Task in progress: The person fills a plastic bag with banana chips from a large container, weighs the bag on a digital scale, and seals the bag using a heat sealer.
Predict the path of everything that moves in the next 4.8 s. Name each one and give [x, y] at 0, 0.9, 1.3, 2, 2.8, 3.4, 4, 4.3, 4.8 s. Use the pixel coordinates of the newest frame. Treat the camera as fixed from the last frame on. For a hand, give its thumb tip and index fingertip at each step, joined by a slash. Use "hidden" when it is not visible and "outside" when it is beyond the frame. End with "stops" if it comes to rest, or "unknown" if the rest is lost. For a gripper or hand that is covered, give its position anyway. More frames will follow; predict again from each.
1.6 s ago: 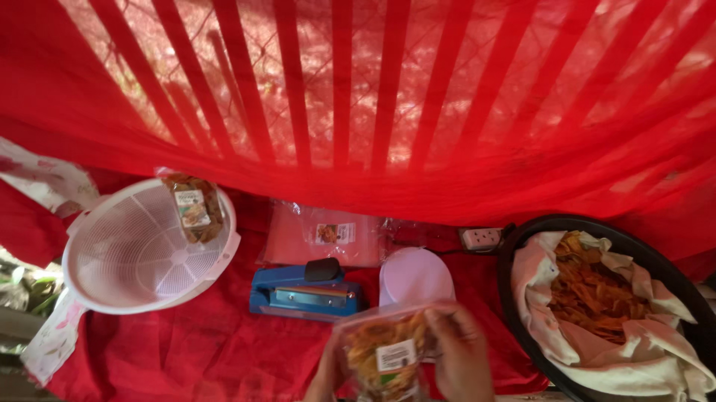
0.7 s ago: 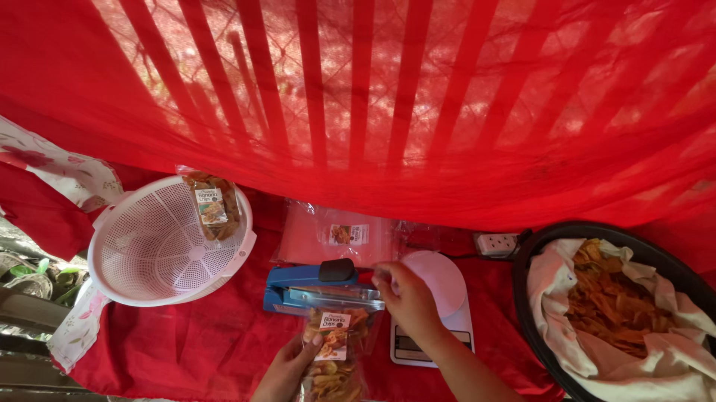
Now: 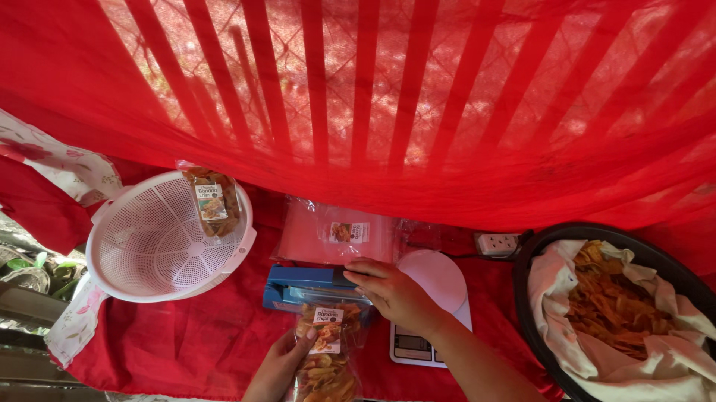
filled bag of banana chips: [328, 352] [325, 353] [325, 352] [326, 351] [328, 348] [329, 349] [345, 353] [354, 355] [369, 352]
left hand: [312, 331]/[322, 329] [310, 333]/[320, 329] [310, 333]/[319, 330] [314, 335]/[318, 328] [313, 333]/[319, 327] [314, 333]/[320, 328] [331, 356]/[332, 328] [338, 369]/[340, 328] [338, 370]/[353, 338]
right hand: [360, 293]/[344, 274] [364, 298]/[346, 279] [365, 297]/[348, 280] [365, 296]/[350, 281] [365, 296]/[352, 279] [365, 297]/[350, 282] [354, 282]/[343, 258] [369, 304]/[368, 300] [389, 301]/[374, 291]

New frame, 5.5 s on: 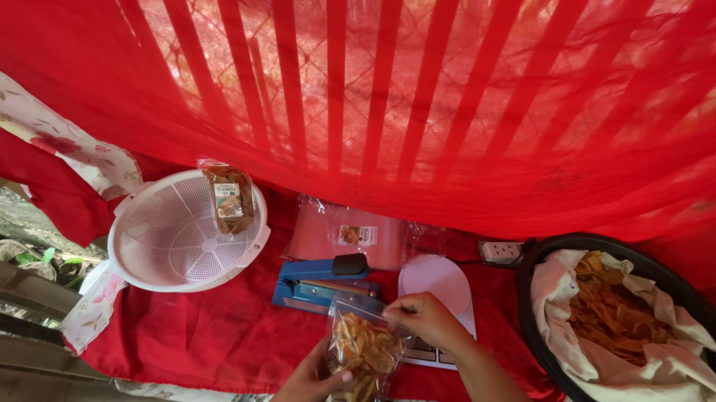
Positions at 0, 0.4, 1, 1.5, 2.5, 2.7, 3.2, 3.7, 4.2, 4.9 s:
filled bag of banana chips: [362, 351] [349, 348] [349, 348] [345, 348] [346, 347] [346, 347] [346, 346] [365, 355] [387, 359] [158, 258]
left hand: [347, 373]/[346, 335] [338, 347]/[338, 325] [338, 345]/[333, 326] [336, 344]/[331, 325] [337, 348]/[334, 326] [335, 349]/[332, 325] [335, 348]/[334, 326] [350, 373]/[352, 333] [369, 382]/[370, 335] [186, 290]/[143, 263]
right hand: [389, 315]/[386, 320] [379, 270]/[372, 243] [366, 290]/[353, 268] [367, 292]/[355, 271] [369, 294]/[355, 275] [369, 294]/[355, 276] [369, 294]/[356, 275] [363, 277]/[356, 250] [396, 317]/[394, 318] [444, 312]/[440, 318]

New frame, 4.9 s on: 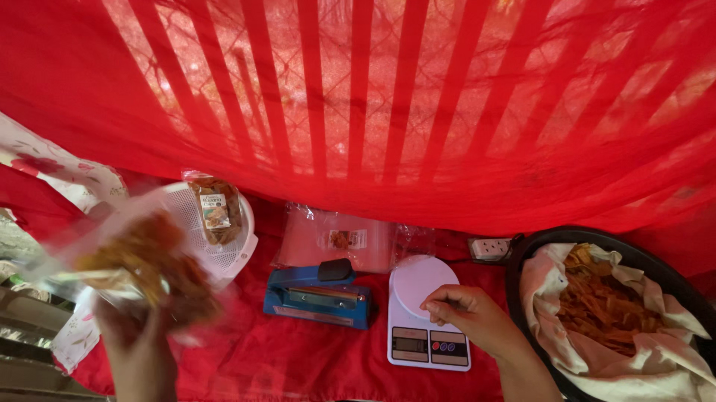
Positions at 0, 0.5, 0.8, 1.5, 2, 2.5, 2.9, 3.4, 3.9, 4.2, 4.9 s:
filled bag of banana chips: [140, 270] [176, 207] [193, 206] [162, 193] [178, 206] [187, 219] stops
empty clear labeled bag: hidden hidden hidden hidden hidden hidden hidden [338, 247] [337, 246] [344, 245] [365, 247]
left hand: [170, 301]/[125, 276] [184, 202]/[132, 216] [208, 219]/[169, 205] [200, 213]/[127, 191] [194, 206]/[133, 196] [328, 317]/[315, 290] [349, 342]/[343, 313] [388, 345]/[388, 324] [403, 327]/[406, 306] stops
right hand: [430, 306]/[427, 313] [439, 315]/[433, 320] [444, 312]/[436, 317] [448, 319]/[440, 322] [435, 283]/[423, 273] [385, 242]/[387, 245] [401, 237]/[398, 238] [372, 249]/[380, 235] [364, 242]/[376, 222] [379, 238]/[388, 227] [410, 230]/[412, 225]

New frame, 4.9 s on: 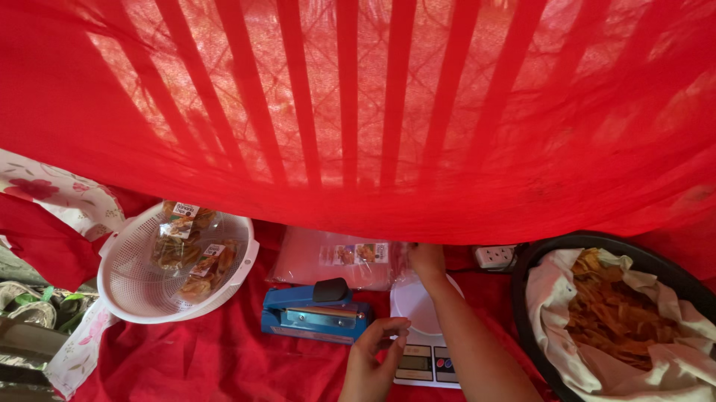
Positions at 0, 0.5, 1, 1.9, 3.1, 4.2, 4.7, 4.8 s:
empty clear labeled bag: [364, 257] [474, 297] [470, 299] [442, 323] [425, 300] [417, 301] stops
left hand: [403, 338]/[405, 321] [403, 301]/[390, 279] [417, 312]/[424, 305] [451, 347]/[442, 343] [433, 321]/[435, 316] [427, 322]/[420, 317] stops
right hand: [410, 239]/[411, 233] [510, 284]/[498, 279] [540, 293]/[542, 270] [457, 330]/[453, 321] [441, 337]/[438, 302] [432, 337]/[430, 309] stops

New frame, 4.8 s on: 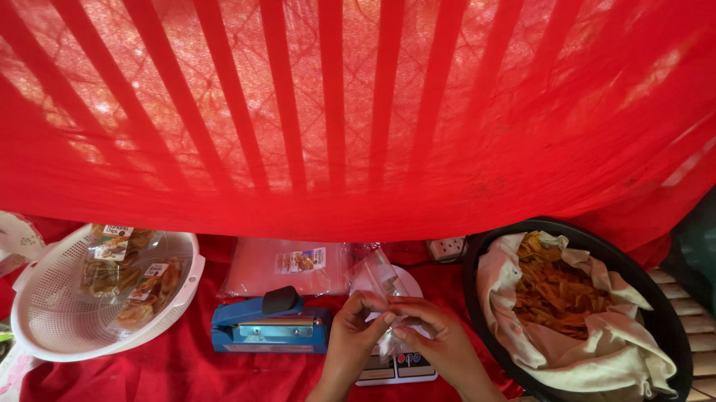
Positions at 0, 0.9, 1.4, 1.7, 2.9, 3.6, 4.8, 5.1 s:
empty clear labeled bag: [383, 296] [386, 293] [393, 286] [388, 286] [393, 276] [387, 256] [396, 288] [393, 297]
left hand: [392, 316]/[386, 311] [385, 313]/[376, 310] [397, 311]/[397, 309] [387, 308]/[388, 311] [398, 289]/[396, 297] [388, 269]/[388, 274] [393, 296]/[366, 253] [403, 311]/[380, 259]
right hand: [397, 332]/[392, 305] [397, 326]/[396, 303] [402, 322]/[403, 300] [391, 331]/[398, 299] [408, 292]/[409, 282] [413, 266]/[408, 259] [409, 311]/[408, 278] [406, 320]/[399, 302]

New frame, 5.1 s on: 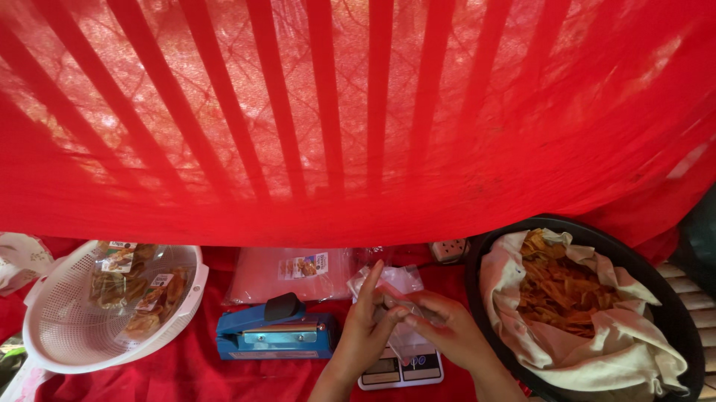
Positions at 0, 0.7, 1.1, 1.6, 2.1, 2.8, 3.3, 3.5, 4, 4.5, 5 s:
empty clear labeled bag: [394, 299] [398, 300] [395, 282] [424, 283] [414, 289] [422, 301] [412, 305] [410, 299] [400, 297] [392, 292] [410, 347]
left hand: [404, 313]/[380, 262] [403, 300]/[395, 268] [394, 299]/[398, 291] [366, 283]/[376, 288] [352, 281]/[362, 286] [361, 279]/[367, 285] [443, 350]/[444, 287] [440, 338]/[443, 284] [432, 332]/[423, 281] [417, 333]/[376, 254] [414, 394]/[420, 284]
right hand: [408, 322]/[401, 304] [420, 308]/[407, 298] [423, 307]/[422, 284] [481, 278]/[477, 269] [469, 290]/[460, 288] [463, 329]/[442, 276] [453, 357]/[427, 310] [456, 336]/[429, 284] [422, 344]/[412, 282] [526, 275]/[512, 252] [452, 371]/[409, 341]

